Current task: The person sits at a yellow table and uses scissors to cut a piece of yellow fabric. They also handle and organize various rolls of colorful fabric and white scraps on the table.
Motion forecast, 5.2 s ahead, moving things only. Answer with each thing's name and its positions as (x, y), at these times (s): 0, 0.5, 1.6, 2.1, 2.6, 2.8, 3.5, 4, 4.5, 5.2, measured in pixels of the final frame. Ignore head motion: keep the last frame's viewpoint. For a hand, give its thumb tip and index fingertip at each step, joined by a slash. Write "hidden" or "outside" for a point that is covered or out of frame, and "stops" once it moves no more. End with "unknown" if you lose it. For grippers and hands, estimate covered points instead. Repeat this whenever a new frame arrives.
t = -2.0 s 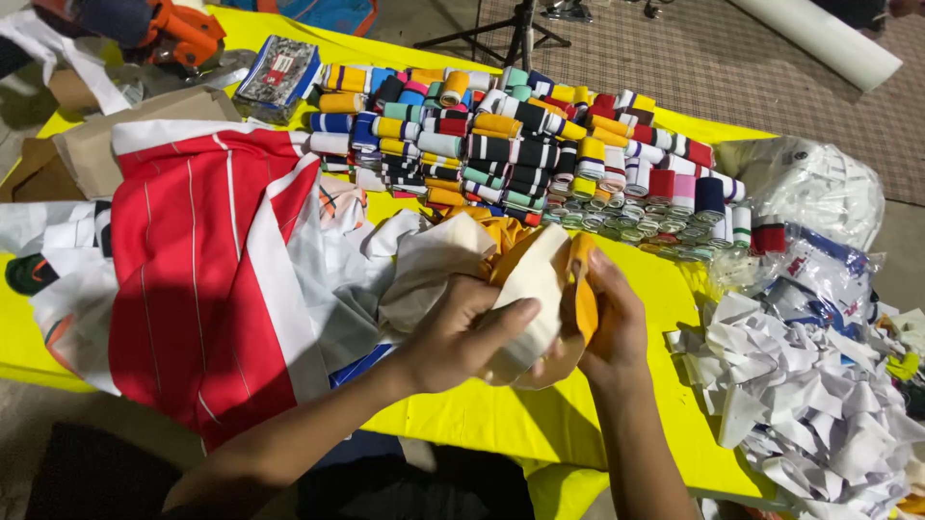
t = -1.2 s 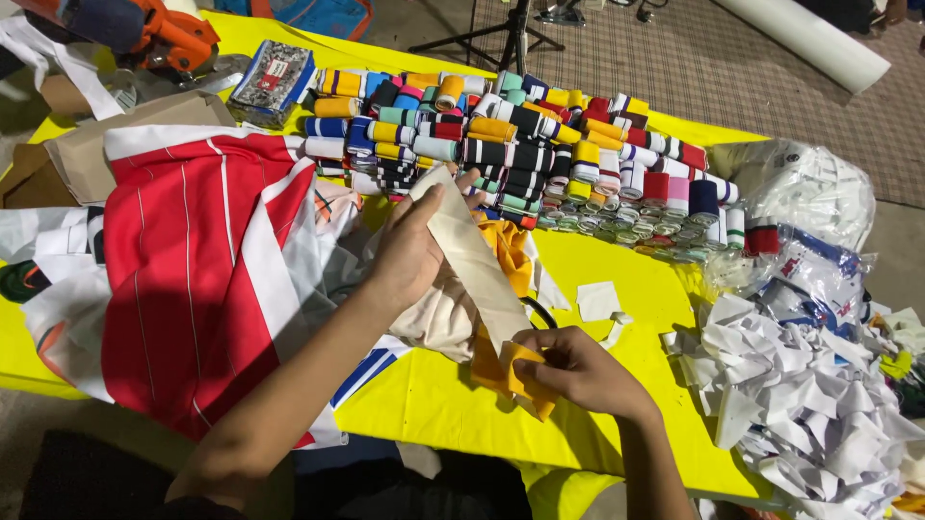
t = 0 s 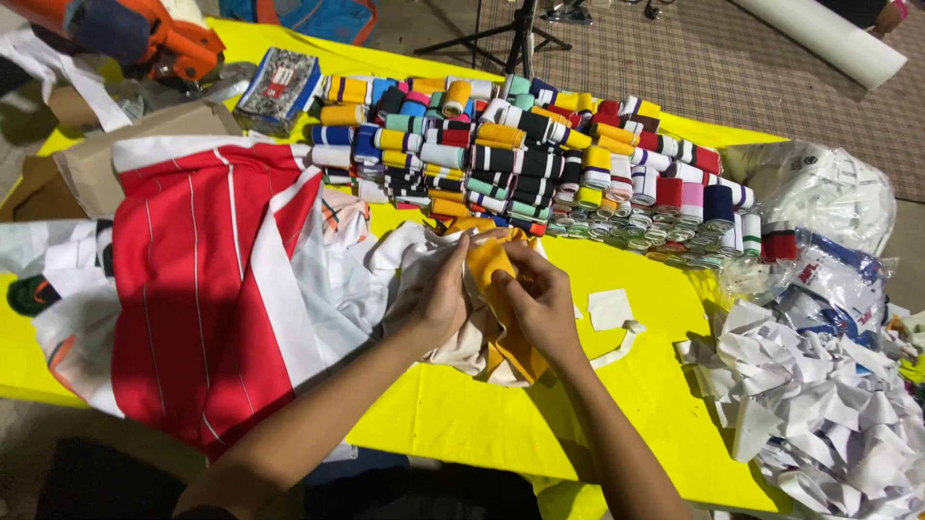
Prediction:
yellow and cream fabric strip: (494, 289) (493, 282) (493, 287) (494, 289) (460, 260) (463, 259) (470, 258) (473, 295) (530, 324) (523, 328)
left hand: (473, 227)/(491, 219) (512, 231)/(517, 243) (506, 223)/(512, 260) (508, 224)/(514, 267) (395, 180)/(426, 167) (375, 146)/(406, 135) (327, 142)/(359, 117) (358, 193)/(385, 175) (520, 320)/(549, 285) (530, 350)/(546, 282)
right hand: (492, 266)/(490, 252) (494, 244)/(487, 252) (502, 244)/(493, 274) (493, 243)/(483, 262) (485, 317)/(508, 342) (513, 345)/(544, 382) (589, 355)/(591, 376) (608, 351)/(600, 362) (538, 317)/(537, 332) (528, 318)/(521, 322)

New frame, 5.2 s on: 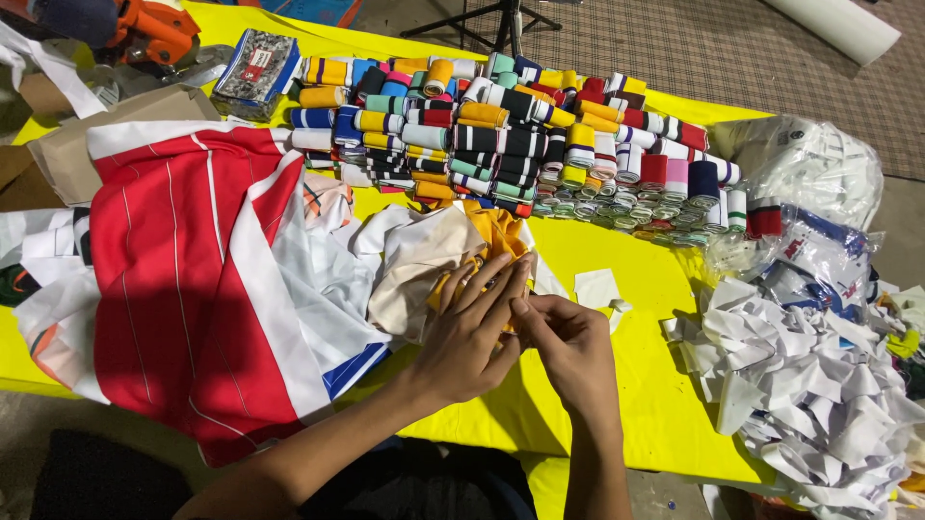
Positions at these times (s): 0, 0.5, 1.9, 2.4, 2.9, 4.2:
yellow and cream fabric strip: (509, 311) (492, 326) (512, 308) (499, 301) (501, 305) (499, 296)
left hand: (516, 332)/(530, 264) (477, 304)/(533, 284) (491, 357)/(508, 365) (503, 279)/(497, 230) (507, 252)/(506, 240) (482, 240)/(500, 240)
right hand: (514, 301)/(508, 305) (515, 324)/(507, 325) (543, 237)/(538, 234) (512, 251)/(508, 246) (511, 244)/(505, 234) (521, 249)/(509, 244)

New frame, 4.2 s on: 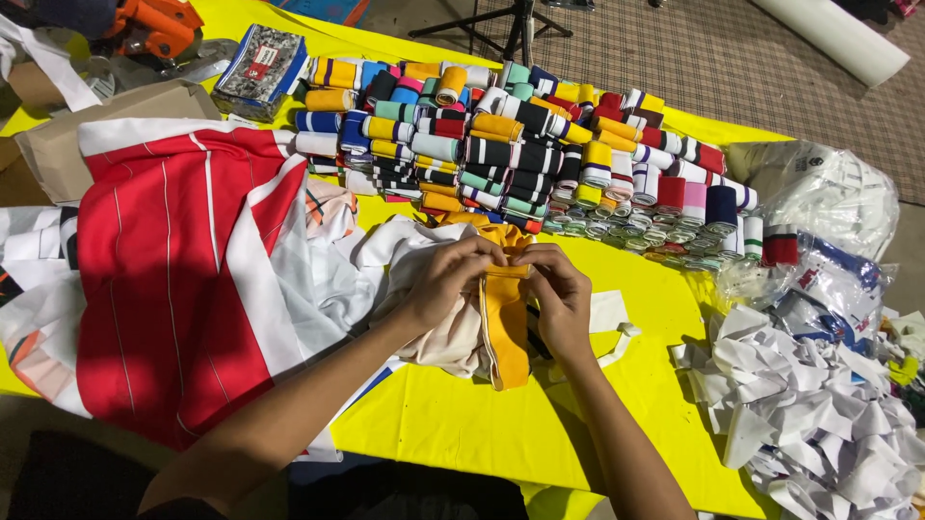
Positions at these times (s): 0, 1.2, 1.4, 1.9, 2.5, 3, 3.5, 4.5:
yellow and cream fabric strip: (504, 315) (501, 291) (505, 290) (509, 290) (502, 266) (504, 280) stops
left hand: (489, 255)/(507, 256) (497, 262)/(503, 254) (501, 266)/(500, 232) (505, 263)/(513, 262) (499, 257)/(516, 249) (503, 264)/(510, 245) stops
right hand: (529, 267)/(517, 262) (516, 265)/(508, 250) (529, 262)/(521, 251) (535, 261)/(525, 257) (515, 268)/(519, 223) (517, 262)/(517, 243) (522, 264)/(520, 251) (526, 265)/(519, 255)

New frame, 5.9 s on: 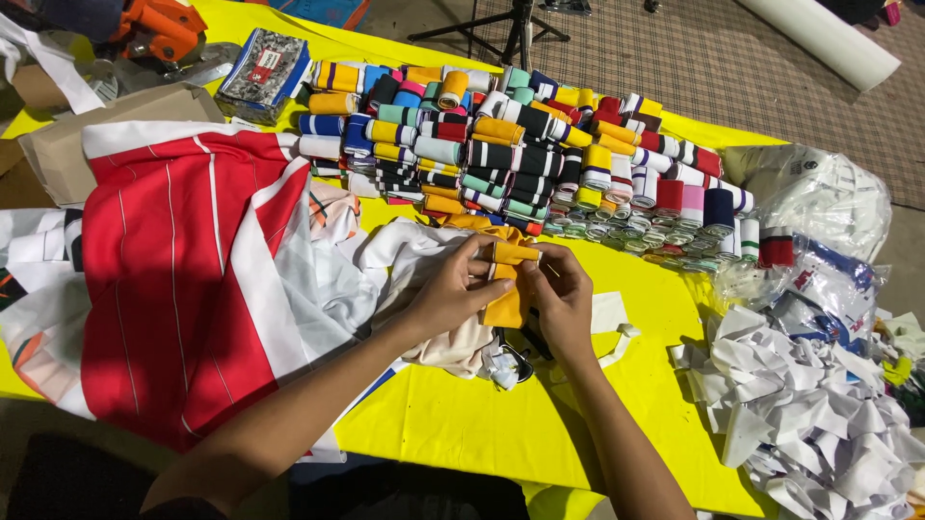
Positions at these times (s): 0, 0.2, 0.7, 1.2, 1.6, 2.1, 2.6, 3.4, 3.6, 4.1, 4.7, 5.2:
yellow and cream fabric strip: (509, 274) (511, 274) (512, 274) (510, 267) (514, 267) (510, 262) (513, 263) (569, 256) (637, 239) (701, 146) (713, 147) (721, 141)
left hand: (513, 285)/(507, 241) (510, 271)/(511, 241) (510, 266)/(512, 238) (503, 270)/(506, 239) (499, 268)/(509, 243) (511, 267)/(513, 236) (510, 261)/(506, 245) (557, 271)/(566, 243) (585, 250)/(599, 217) (656, 169)/(676, 143) (681, 157)/(696, 140) (702, 148)/(705, 141)
right hand: (527, 265)/(530, 248) (528, 267)/(529, 251) (542, 267)/(533, 237) (519, 276)/(524, 256) (532, 277)/(531, 258) (520, 268)/(521, 251) (512, 275)/(521, 259) (575, 271)/(588, 252) (639, 255)/(658, 241) (711, 165)/(727, 143) (729, 161)/(737, 146) (734, 157)/(742, 146)

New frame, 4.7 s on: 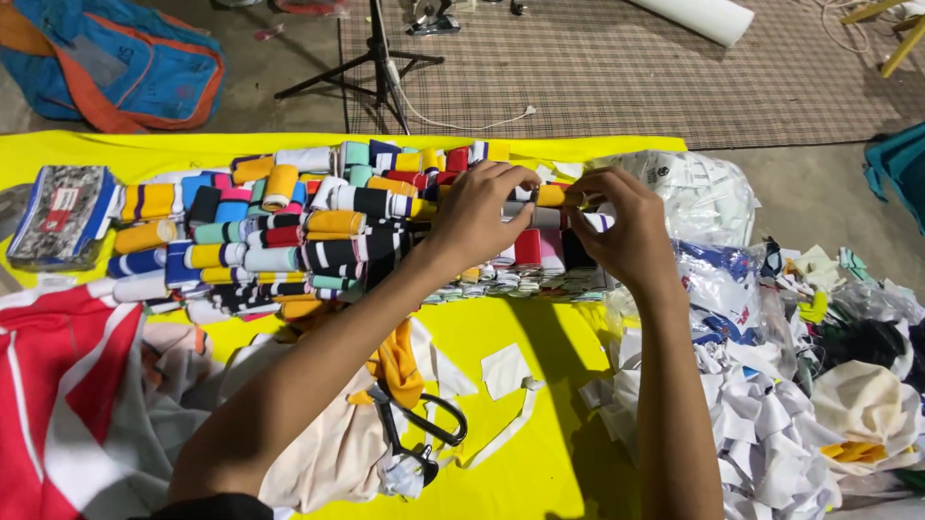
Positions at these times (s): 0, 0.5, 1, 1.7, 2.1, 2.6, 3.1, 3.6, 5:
yellow and cream fabric strip: (552, 195) (563, 182) (562, 188) (572, 200) (564, 202) (562, 196) (562, 197) (628, 248) (616, 269)
left hand: (529, 208)/(538, 188) (549, 190)/(550, 183) (550, 195)/(552, 187) (563, 224)/(568, 218) (547, 218)/(553, 198) (548, 208)/(550, 194) (547, 205)/(553, 188) (613, 255)/(631, 233) (602, 278)/(604, 264)
right hand: (569, 209)/(569, 195) (579, 196)/(581, 188) (576, 202)/(575, 194) (591, 269)/(586, 250) (584, 206)/(596, 188) (571, 211)/(573, 203) (564, 212)/(565, 193) (635, 266)/(644, 249) (613, 298)/(630, 274)

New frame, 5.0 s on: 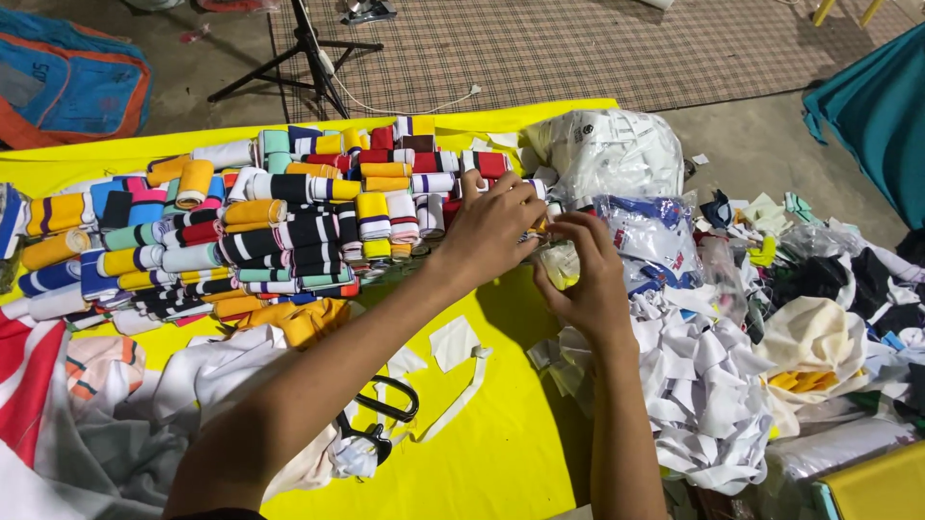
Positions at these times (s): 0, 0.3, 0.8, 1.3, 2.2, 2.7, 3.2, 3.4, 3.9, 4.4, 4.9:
red roll with black and white stripes: (585, 214) (585, 214) (585, 214) (582, 222) (580, 232) (594, 217) (579, 218) (578, 228) (588, 235) (578, 238) (565, 243)
left hand: (533, 240)/(532, 226) (540, 251)/(544, 226) (542, 250)/(561, 219) (563, 241)/(553, 233) (562, 231)/(564, 225) (574, 227)/(597, 193) (581, 226)/(591, 187) (575, 243)/(573, 217) (567, 243)/(572, 208) (557, 241)/(555, 197) (554, 246)/(562, 218)
right hand: (537, 256)/(549, 230) (559, 256)/(563, 226) (557, 249)/(551, 229) (581, 232)/(607, 221) (567, 252)/(578, 236) (607, 225)/(610, 218) (582, 226)/(594, 215) (578, 232)/(589, 226) (602, 237)/(610, 231) (590, 240)/(600, 231) (577, 241)/(586, 232)

